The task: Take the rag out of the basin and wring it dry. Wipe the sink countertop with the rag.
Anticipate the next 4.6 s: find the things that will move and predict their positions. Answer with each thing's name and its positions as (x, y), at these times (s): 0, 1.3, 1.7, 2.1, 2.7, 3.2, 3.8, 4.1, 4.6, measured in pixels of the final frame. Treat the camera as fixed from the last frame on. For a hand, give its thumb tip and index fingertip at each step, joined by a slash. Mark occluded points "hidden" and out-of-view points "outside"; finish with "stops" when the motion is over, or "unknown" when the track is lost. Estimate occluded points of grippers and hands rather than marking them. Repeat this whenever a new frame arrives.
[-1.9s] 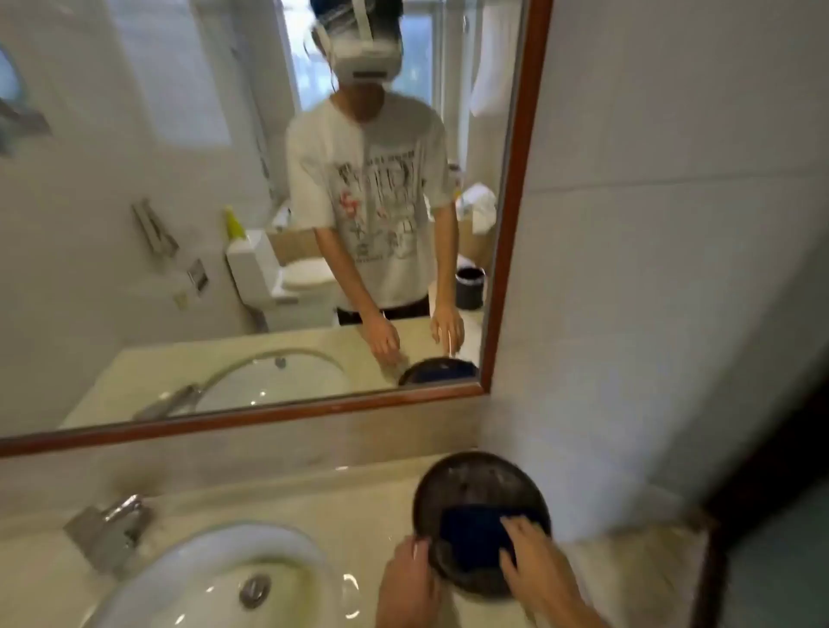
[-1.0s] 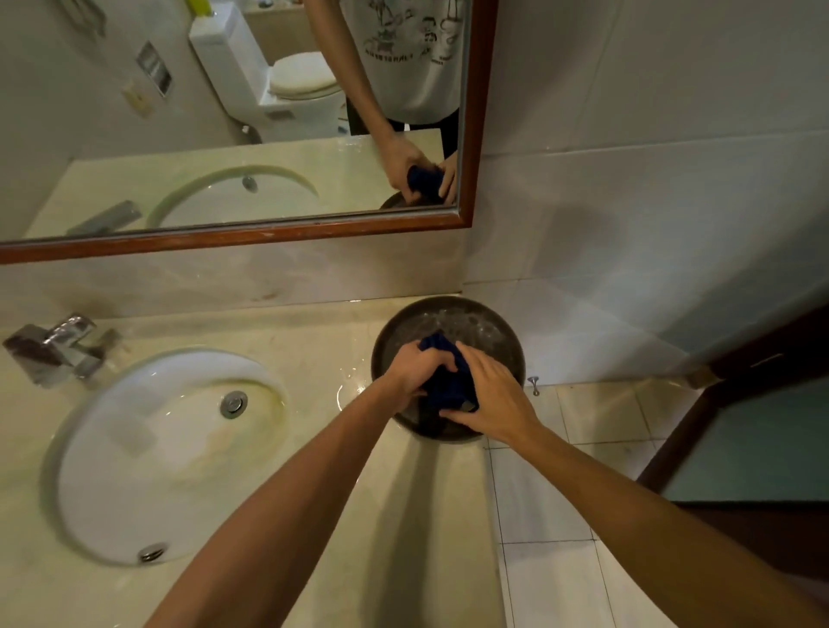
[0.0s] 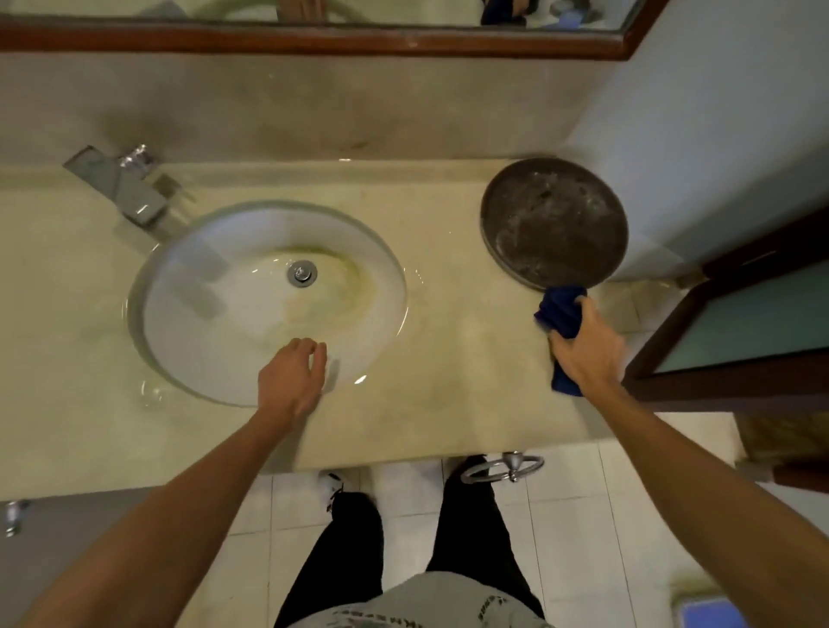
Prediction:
dark blue rag: (563, 334) (559, 347) (547, 386) (380, 400) (193, 331) (444, 375) (318, 246) (317, 180) (272, 187)
left hand: (319, 345)/(319, 361) (280, 330)/(306, 354) (291, 330)/(316, 360) (265, 313)/(287, 344) (75, 308)/(99, 303) (229, 356)/(239, 356) (228, 343)/(232, 345) (234, 344)/(229, 343) (236, 347)/(233, 351)
right hand: (551, 332)/(575, 306) (552, 348)/(561, 322) (535, 390)/(555, 377) (370, 400)/(389, 389) (192, 313)/(209, 306) (436, 366)/(448, 357) (312, 227)/(317, 219) (310, 164)/(316, 165) (287, 202)/(281, 179)

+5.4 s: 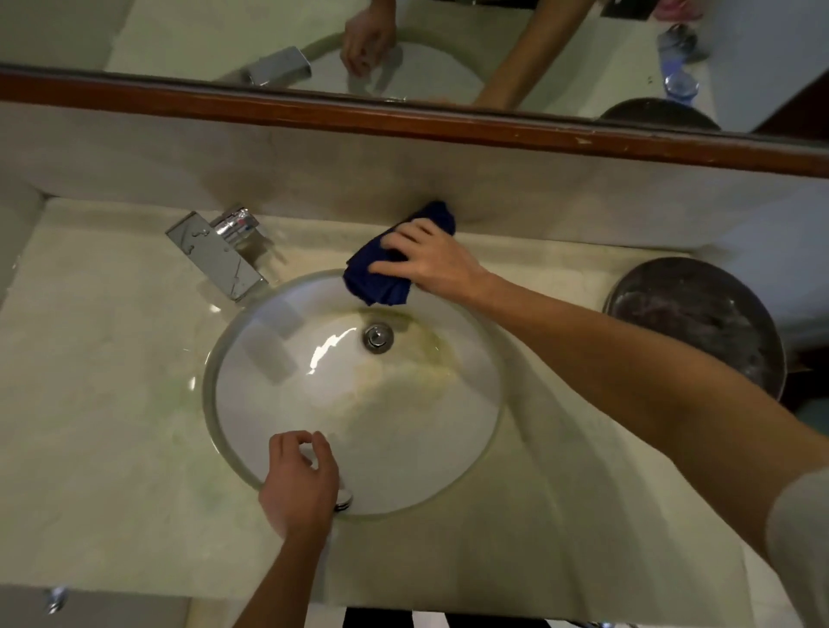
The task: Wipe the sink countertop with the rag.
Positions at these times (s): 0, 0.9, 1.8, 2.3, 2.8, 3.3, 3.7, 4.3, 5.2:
dark blue rag: (391, 259) (483, 245) (563, 264) (521, 291) (500, 432) (397, 394) (551, 515) (373, 363) (481, 279)
left hand: (312, 434)/(314, 444) (312, 435)/(312, 451) (313, 435)/(314, 452) (313, 434)/(315, 453) (310, 435)/(316, 450) (286, 444)/(291, 432) (304, 440)/(308, 435) (274, 429)/(287, 417) (330, 433)/(332, 442)
right hand: (403, 259)/(375, 259) (508, 248)/(486, 222) (569, 262)/(558, 238) (517, 299)/(515, 270) (499, 443)/(504, 410) (400, 378)/(404, 365) (547, 501)/(562, 484) (375, 360)/(384, 337) (492, 290)/(479, 259)

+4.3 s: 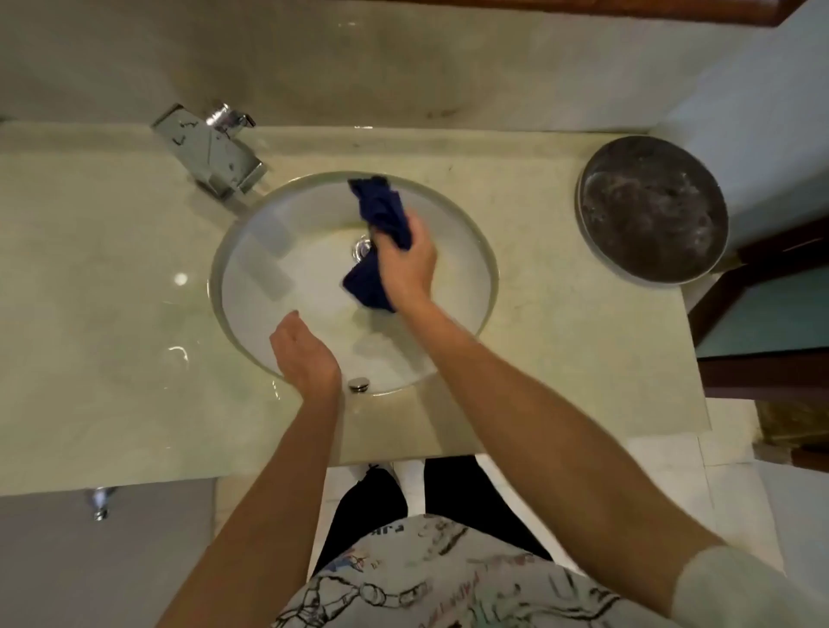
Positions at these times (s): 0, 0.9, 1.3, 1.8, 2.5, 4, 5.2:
dark blue rag: (377, 243) (464, 170) (494, 291) (456, 332) (466, 326) (367, 146) (503, 224)
left hand: (290, 321)/(299, 315) (344, 319)/(345, 331) (347, 322)/(351, 333) (324, 323)/(334, 335) (386, 303)/(398, 314) (383, 341)/(388, 344) (363, 326)/(371, 344)
right hand: (380, 239)/(384, 218) (476, 178)/(459, 151) (500, 310)/(497, 279) (451, 316)/(453, 293) (472, 309)/(461, 300) (366, 179)/(360, 147) (493, 241)/(491, 213)

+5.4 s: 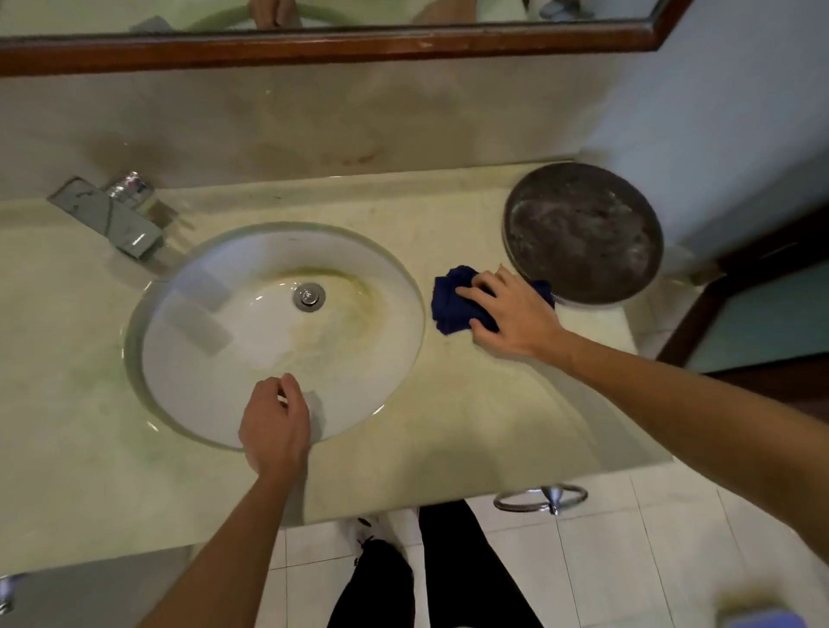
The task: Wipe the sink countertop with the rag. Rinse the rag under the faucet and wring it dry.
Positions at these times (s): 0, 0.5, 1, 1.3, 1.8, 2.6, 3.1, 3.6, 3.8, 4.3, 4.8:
dark blue rag: (473, 300) (586, 352) (455, 346) (431, 392) (601, 402) (251, 415) (247, 344) (225, 290) (213, 286) (207, 292) (218, 309)
left hand: (281, 378)/(291, 400) (283, 377)/(293, 404) (290, 371)/(296, 401) (281, 374)/(291, 404) (288, 372)/(295, 405) (267, 359)/(272, 385) (264, 338)/(249, 321) (227, 288)/(208, 276) (217, 284)/(193, 272) (213, 289)/(204, 281) (227, 319)/(221, 293)
right hand: (472, 321)/(463, 291) (581, 368)/(595, 341) (447, 364)/(457, 337) (423, 416)/(433, 383) (584, 403)/(608, 377) (234, 426)/(257, 399) (254, 357)/(276, 310) (175, 181)/(179, 172) (140, 188)/(133, 178) (200, 185)/(226, 221) (219, 287)/(208, 301)

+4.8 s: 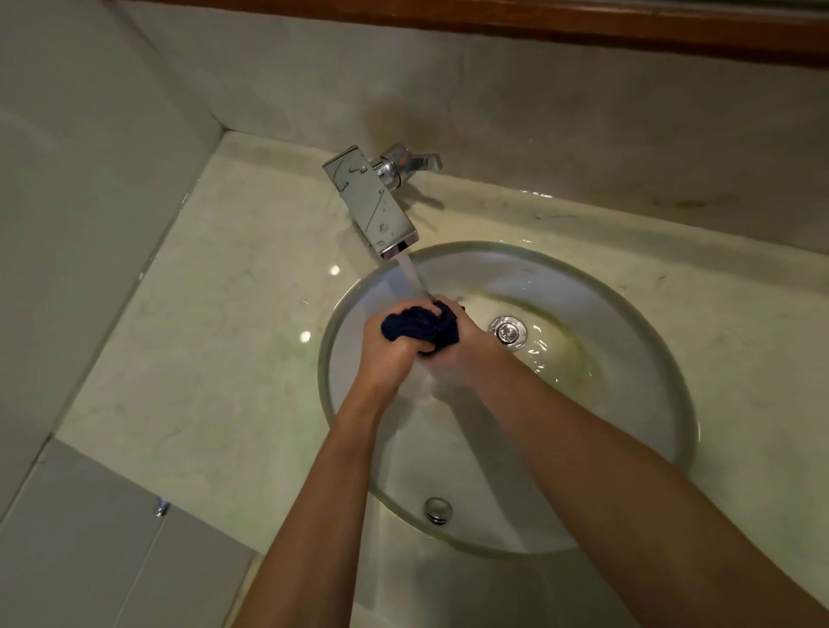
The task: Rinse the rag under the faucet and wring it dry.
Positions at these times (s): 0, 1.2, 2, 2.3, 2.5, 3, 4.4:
dark blue rag: (422, 328) (411, 308) (417, 308) (419, 316) (426, 322) (495, 358) (506, 387)
left hand: (429, 346)/(437, 319) (435, 290)/(406, 274) (435, 291)/(420, 271) (437, 299)/(421, 280) (444, 304)/(434, 285) (500, 284)/(514, 281) (516, 301)/(531, 290)
right hand: (429, 299)/(414, 311) (417, 334)/(412, 318) (438, 201)/(443, 162) (426, 190)/(433, 158) (426, 212)/(426, 182) (516, 343)/(446, 375) (490, 382)/(480, 412)

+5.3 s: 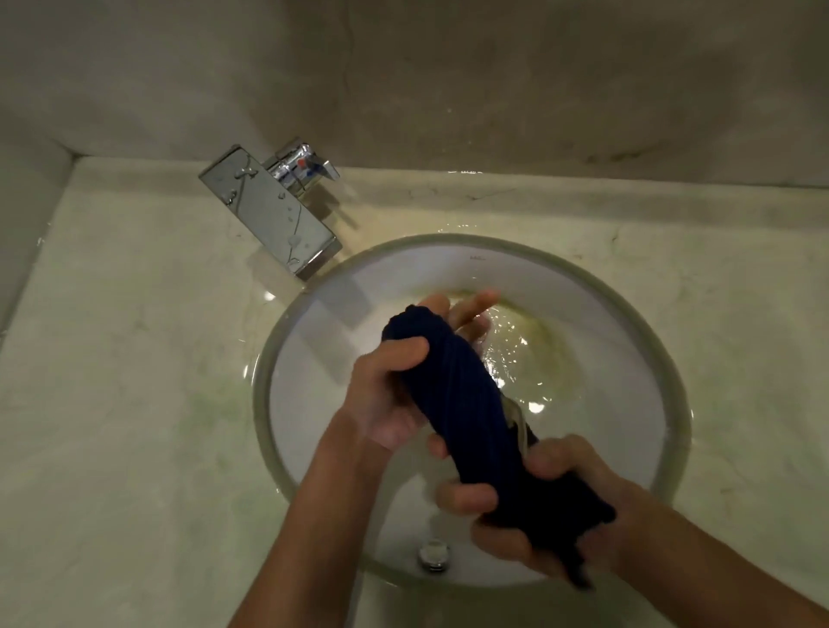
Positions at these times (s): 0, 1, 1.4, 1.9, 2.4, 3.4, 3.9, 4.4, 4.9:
dark blue rag: (482, 438) (466, 398) (472, 397) (535, 326) (573, 354) outside (571, 346) (204, 340) (85, 357)
left hand: (444, 347)/(467, 313) (471, 329)/(466, 332) (466, 333)/(459, 330) (479, 271)/(465, 294) (519, 279)/(551, 291) outside/(749, 244) (532, 291)/(506, 259) (141, 322)/(147, 240) (13, 375)/(30, 345)
right hand: (498, 462)/(429, 462) (450, 387)/(453, 417) (464, 402)/(464, 416) (522, 358)/(536, 352) (571, 379)/(527, 371) outside (653, 315)/(622, 237) (214, 393)/(261, 232) (158, 337)/(150, 324)

